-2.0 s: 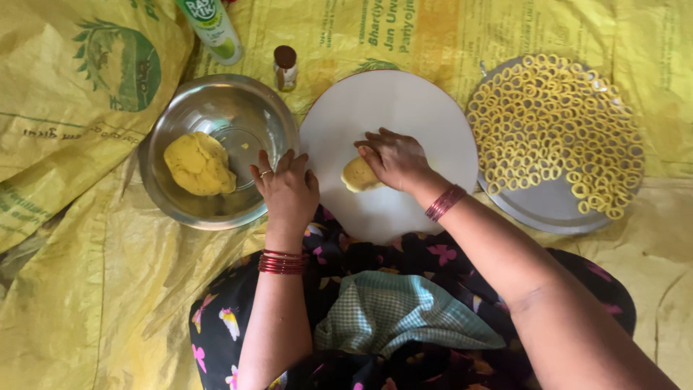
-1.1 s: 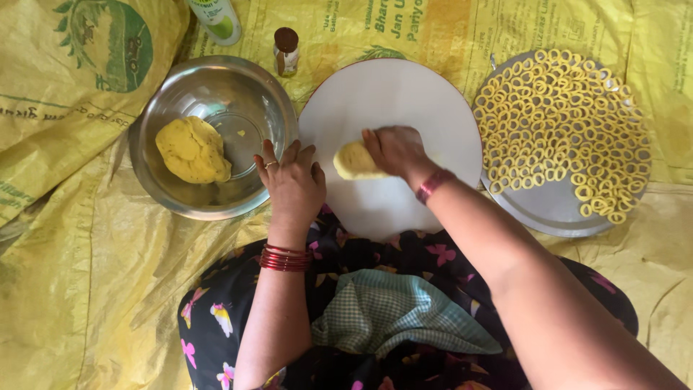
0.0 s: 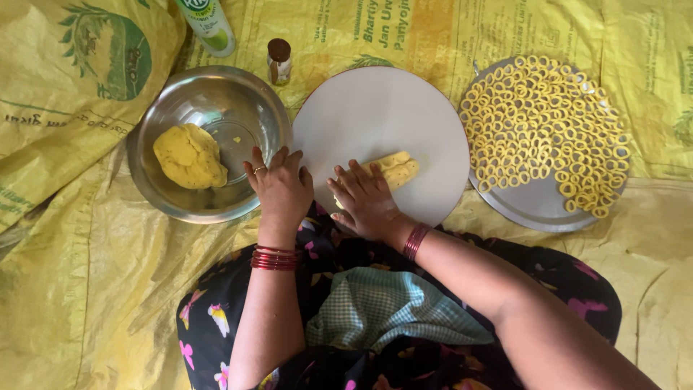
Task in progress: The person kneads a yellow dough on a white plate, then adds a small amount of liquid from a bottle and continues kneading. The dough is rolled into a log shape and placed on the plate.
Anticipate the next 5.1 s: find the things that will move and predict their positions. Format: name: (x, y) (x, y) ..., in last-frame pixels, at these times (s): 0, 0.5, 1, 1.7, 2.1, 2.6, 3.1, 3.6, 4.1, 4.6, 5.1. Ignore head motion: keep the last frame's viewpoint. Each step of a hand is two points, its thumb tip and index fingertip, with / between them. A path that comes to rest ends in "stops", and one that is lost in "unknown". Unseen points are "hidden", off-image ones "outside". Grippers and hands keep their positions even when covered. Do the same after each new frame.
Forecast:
yellow dough log: (378, 177) (371, 137) (373, 153) (375, 173) (377, 184) (377, 135) (376, 138) (381, 175) (380, 173) (381, 127) (377, 155)
left hand: (303, 172)/(299, 152) (302, 172)/(300, 154) (301, 172)/(298, 154) (300, 172)/(297, 154) (302, 173)/(299, 154) (306, 172)/(303, 155) (302, 150)/(318, 147) (312, 168)/(305, 163) (297, 157)/(296, 162) (294, 155)/(293, 165) (306, 158)/(295, 174)
right hand: (334, 218)/(332, 180) (321, 131)/(335, 139) (332, 192)/(329, 155) (361, 167)/(357, 144) (363, 204)/(370, 168) (361, 98)/(377, 73) (358, 108)/(363, 88) (366, 203)/(368, 166) (320, 207)/(323, 167) (321, 128)/(333, 128) (311, 190)/(314, 150)

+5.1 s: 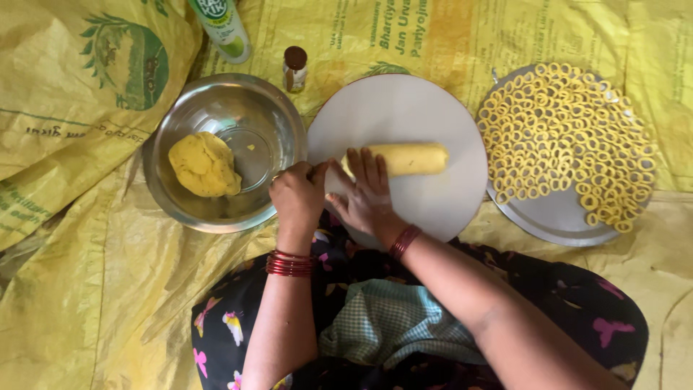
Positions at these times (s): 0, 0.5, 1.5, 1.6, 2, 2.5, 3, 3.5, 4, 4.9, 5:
yellow dough log: (395, 160) (397, 166) (392, 145) (392, 141) (393, 146) (405, 183) (405, 185) (399, 139) (398, 156) (400, 181) (401, 183)
left hand: (324, 163)/(313, 179) (321, 161)/(316, 166) (331, 180)/(322, 178) (329, 177)/(323, 176) (325, 170)/(318, 169) (331, 181)/(321, 178) (321, 172)/(318, 170) (329, 181)/(319, 177) (322, 175)/(317, 174) (326, 180)/(316, 176) (326, 180)/(316, 177)
right hand: (328, 194)/(332, 156) (359, 146)/(364, 128) (349, 118)/(362, 95) (349, 107)/(364, 86) (353, 119)/(360, 99) (364, 198)/(374, 162) (416, 186)/(432, 158) (411, 102)/(426, 89) (409, 144)/(411, 120) (458, 148)/(441, 142) (451, 155)/(442, 145)

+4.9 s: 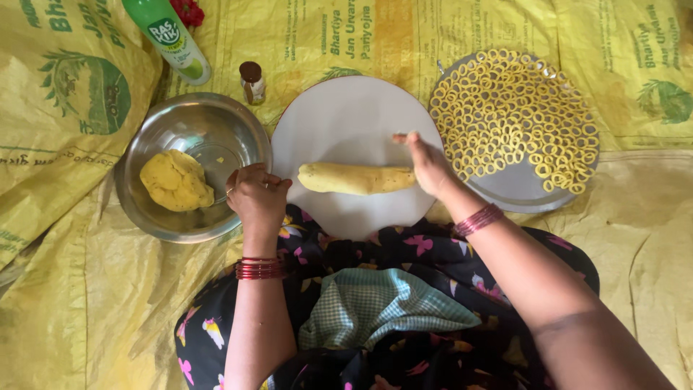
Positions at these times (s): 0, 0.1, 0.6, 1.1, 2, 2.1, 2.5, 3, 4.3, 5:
yellow dough log: (358, 179) (359, 181) (349, 166) (355, 174) (355, 183) (351, 175) (354, 154) (353, 167) stops
left hand: (288, 186)/(277, 183) (288, 186)/(277, 184) (293, 184)/(284, 183) (288, 184)/(278, 183) (288, 179)/(282, 178) (285, 176)/(278, 176) (283, 176)/(276, 176) (280, 182)/(276, 180) (277, 176)/(274, 187) (271, 181)/(268, 179)
right hand: (409, 142)/(396, 139) (404, 150)/(397, 142) (363, 153)/(366, 151) (375, 188)/(374, 157) (344, 189)/(342, 172) (338, 175)/(341, 167) (343, 184)/(350, 146) (389, 85)/(337, 119) (353, 145)/(364, 132) (299, 170)/(306, 141)

